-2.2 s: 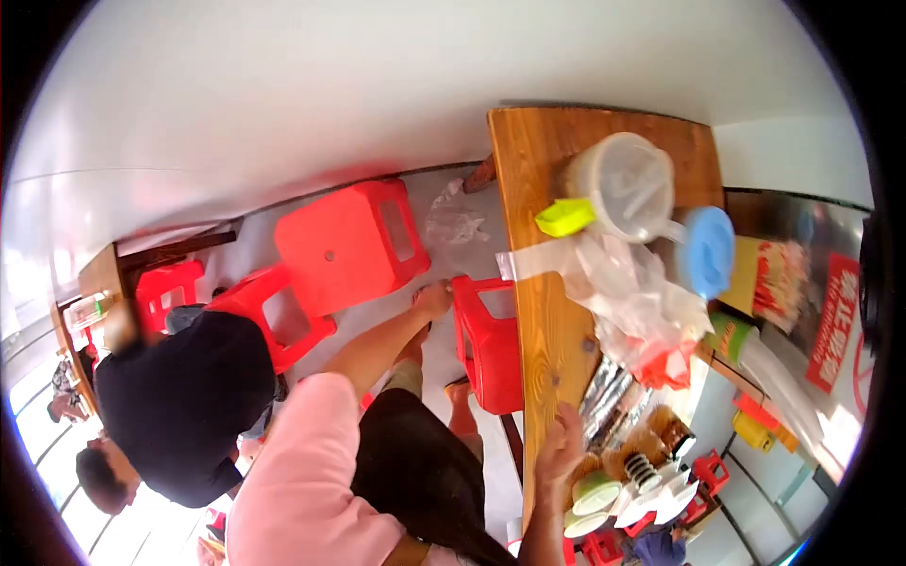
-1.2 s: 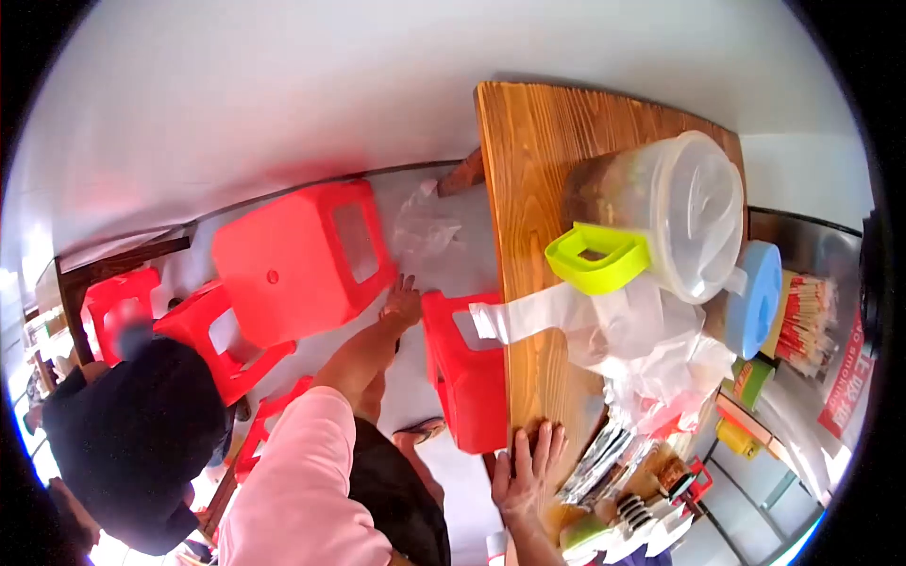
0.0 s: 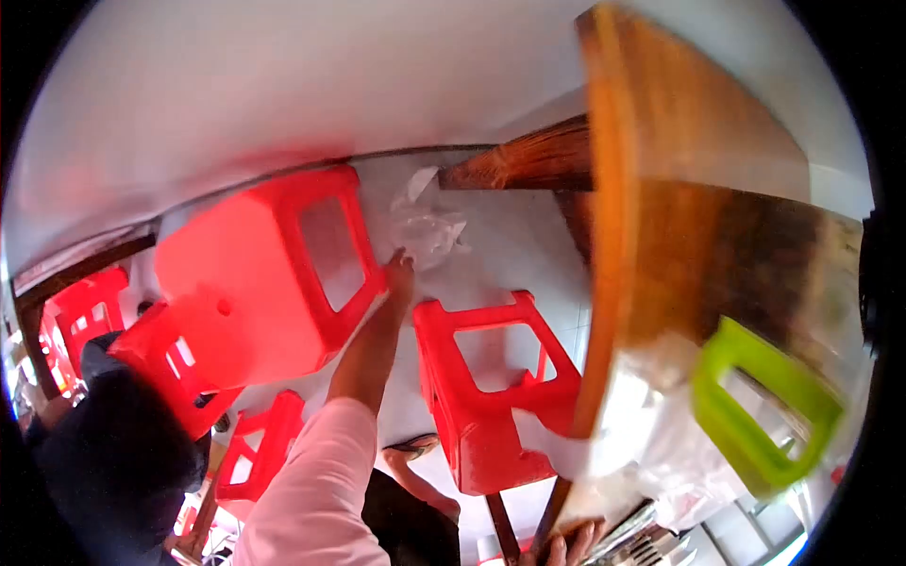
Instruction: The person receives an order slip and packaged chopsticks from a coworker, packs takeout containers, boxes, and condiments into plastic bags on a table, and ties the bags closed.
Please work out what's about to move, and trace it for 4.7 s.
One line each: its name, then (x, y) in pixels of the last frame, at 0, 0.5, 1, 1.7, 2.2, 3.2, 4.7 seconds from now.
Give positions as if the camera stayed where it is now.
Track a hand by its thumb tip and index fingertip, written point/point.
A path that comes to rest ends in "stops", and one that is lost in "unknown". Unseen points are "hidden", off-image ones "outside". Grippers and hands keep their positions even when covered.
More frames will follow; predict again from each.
clear plastic bag: (426, 226) (462, 513) (733, 391) (763, 399) (775, 466) hidden hidden
bundle of translucent plastic bags: (672, 446) (672, 446) (704, 455) (733, 408) (750, 442) (750, 442) hidden
left hand: (410, 258)/(408, 251) outside outside/(752, 549) (732, 442)/(756, 402) (671, 546)/(707, 516) outside (798, 430)/(799, 428)
right hand: (527, 555)/(557, 534) outside (786, 484)/(791, 450) (792, 460)/(806, 436) outside outside (716, 479)/(715, 480)

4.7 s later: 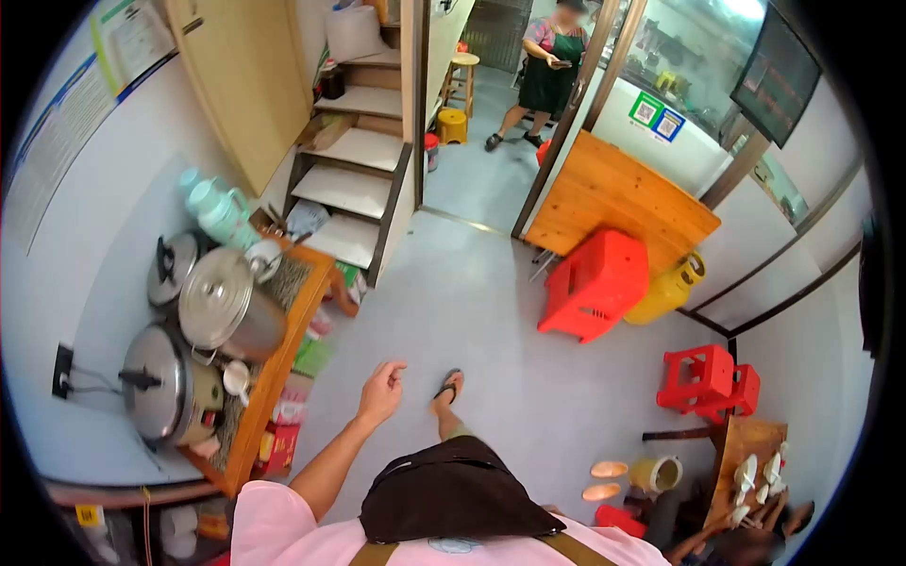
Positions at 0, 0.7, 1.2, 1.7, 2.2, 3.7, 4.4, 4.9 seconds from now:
white order pad with red edge: (559, 62) (559, 62) (537, 68) (505, 41) (479, 33) (497, 33) stops
left hand: (397, 379)/(402, 366) (445, 139)/(445, 139) (490, 74)/(492, 77) (502, 47)/(501, 52) (476, 38)/(471, 41) (498, 37)/(496, 44) stops
right hand: (532, 507)/(531, 511) (530, 102)/(526, 111) (538, 74)/(545, 79) (506, 44)/(509, 48) (476, 35)/(474, 37) (435, 34)/(435, 37) stops

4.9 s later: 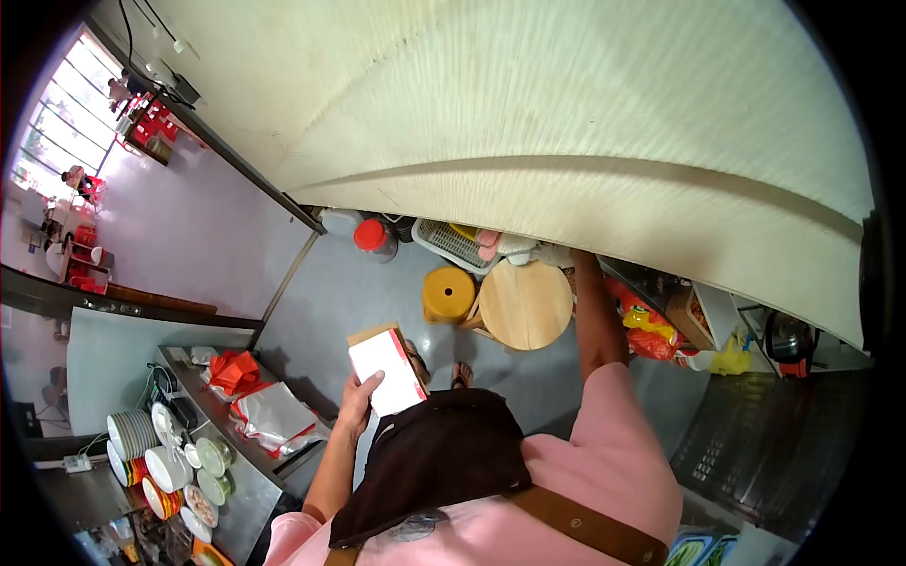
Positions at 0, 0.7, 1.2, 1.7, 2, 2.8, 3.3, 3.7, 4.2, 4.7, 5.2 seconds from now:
white order pad with red edge: (386, 371) (381, 381) (400, 365) (393, 328) (307, 312) (155, 259) (121, 227) (106, 189) (94, 187) (86, 170) (87, 162)
long wrapped utensil packet: hidden hidden (566, 266) (420, 329) (339, 310) (180, 209) (135, 199) (131, 165) (108, 171) (108, 156) (101, 148)
left hand: (382, 372)/(378, 362) (377, 385)/(370, 373) (395, 367)/(390, 356) (395, 335)/(387, 319) (312, 324)/(300, 313) (156, 260)/(161, 265) (123, 228)/(126, 234) (106, 191)/(110, 195) (95, 188)/(97, 193) (87, 172)/(89, 174) (87, 164)/(90, 166)
right hand: (557, 215)/(552, 216) (535, 198)/(529, 199) (563, 277)/(561, 275) (433, 376)/(433, 362) (333, 330)/(339, 333) (164, 212)/(164, 213) (124, 195)/(123, 198) (120, 162)/(120, 164) (100, 166)/(100, 168) (100, 152)/(101, 153) (95, 144)/(96, 144)

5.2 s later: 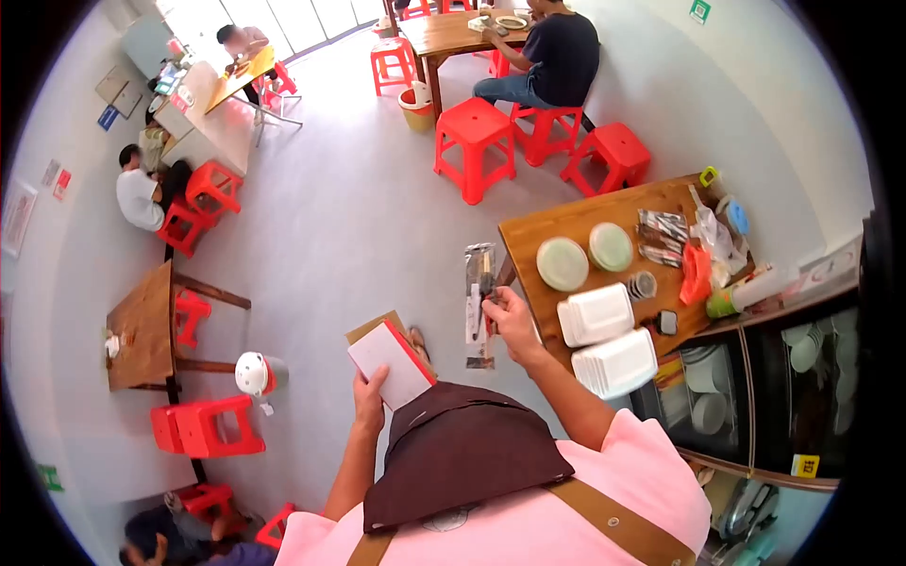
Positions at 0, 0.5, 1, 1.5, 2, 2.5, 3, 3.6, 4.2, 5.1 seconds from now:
clear plastic bag: hidden hidden hidden hidden hidden (721, 228) (738, 196) (704, 159) (560, 172) (630, 166)
white order pad with red edge: (391, 362) (434, 181) (520, 148) (602, 167) (623, 195) (673, 224) (695, 203) stops
long wrapped utensil packet: (480, 306) (511, 198) (558, 181) (648, 219) (691, 236) stops
left hand: (384, 365)/(381, 354) (444, 141)/(444, 145) (547, 111)/(546, 117) (624, 126)/(626, 133) (653, 165)/(649, 173) (693, 192)/(695, 194) (713, 163)/(715, 169) (702, 118)/(705, 124) (594, 169)/(587, 172) (649, 161)/(650, 164)
right hand: (484, 301)/(485, 299) (522, 166)/(520, 167) (579, 154)/(575, 157) (672, 181)/(674, 190) (651, 166)/(652, 179) (712, 227)/(715, 235) (740, 202)/(740, 209) (685, 137)/(686, 140) (510, 165)/(512, 169) (624, 176)/(626, 176)

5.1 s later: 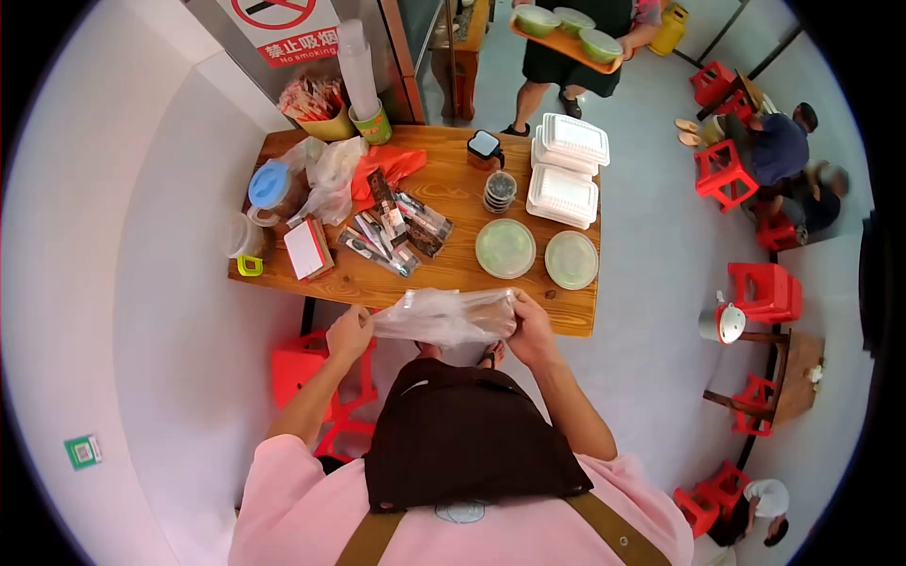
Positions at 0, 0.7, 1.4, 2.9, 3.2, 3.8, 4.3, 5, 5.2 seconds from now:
clear plastic bag: (446, 317) (426, 282) (449, 310) (414, 262) (421, 257) (424, 258) (423, 263) stops
pile of wrapped utensil packets: (394, 235) (394, 235) (383, 233) (357, 235) stops
left hand: (374, 319)/(368, 316) (382, 268)/(386, 261) (438, 244)/(446, 220) (399, 242)/(403, 242) (399, 224)/(389, 217) (406, 252)/(408, 240) (410, 255)/(405, 241) (479, 156)/(492, 132) (480, 163)/(494, 140)
right hand: (512, 293)/(508, 293) (417, 282)/(420, 279) (456, 321)/(462, 298) (417, 246)/(421, 249) (444, 240)/(445, 248) (429, 241)/(438, 246) (425, 256)/(442, 252) (483, 189)/(504, 160) (485, 188)/(502, 169)

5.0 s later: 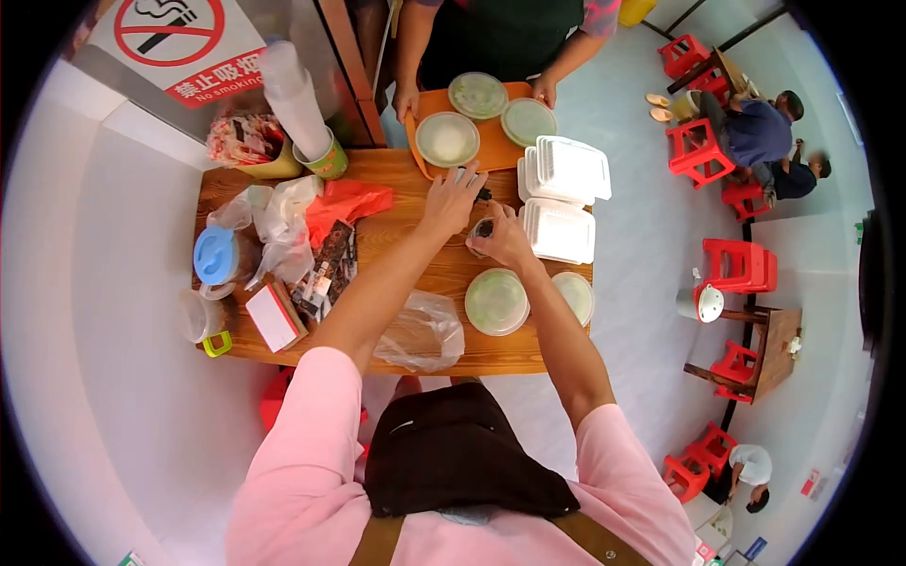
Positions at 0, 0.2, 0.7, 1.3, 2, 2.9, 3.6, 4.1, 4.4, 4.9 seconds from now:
clear plastic bag: (420, 331) (420, 331) (420, 331) (420, 331) (420, 331) (414, 323) (417, 315) (413, 299) stops
sauce dispenser with black lid: (464, 192) (463, 200) (388, 247) (378, 251) (347, 262) stops
stack of small sauce cups: (483, 233) (483, 233) (482, 237) (480, 243) (479, 255) stops
left hand: (463, 202)/(479, 173) (463, 206)/(479, 177) (396, 262)/(393, 220) (409, 266)/(413, 241) (408, 281)/(406, 265) (385, 306)/(383, 293) (395, 290)/(386, 265) (402, 293)/(396, 275) (450, 316)/(452, 301) (483, 298)/(477, 281)
right hand: (471, 243)/(492, 201) (473, 242)/(488, 210) (471, 249)/(484, 219) (470, 256)/(483, 225) (528, 269)/(533, 261) (430, 329)/(444, 312) (434, 330)/(456, 298) (436, 325)/(441, 310) (515, 326)/(527, 320) (515, 311)/(520, 300)

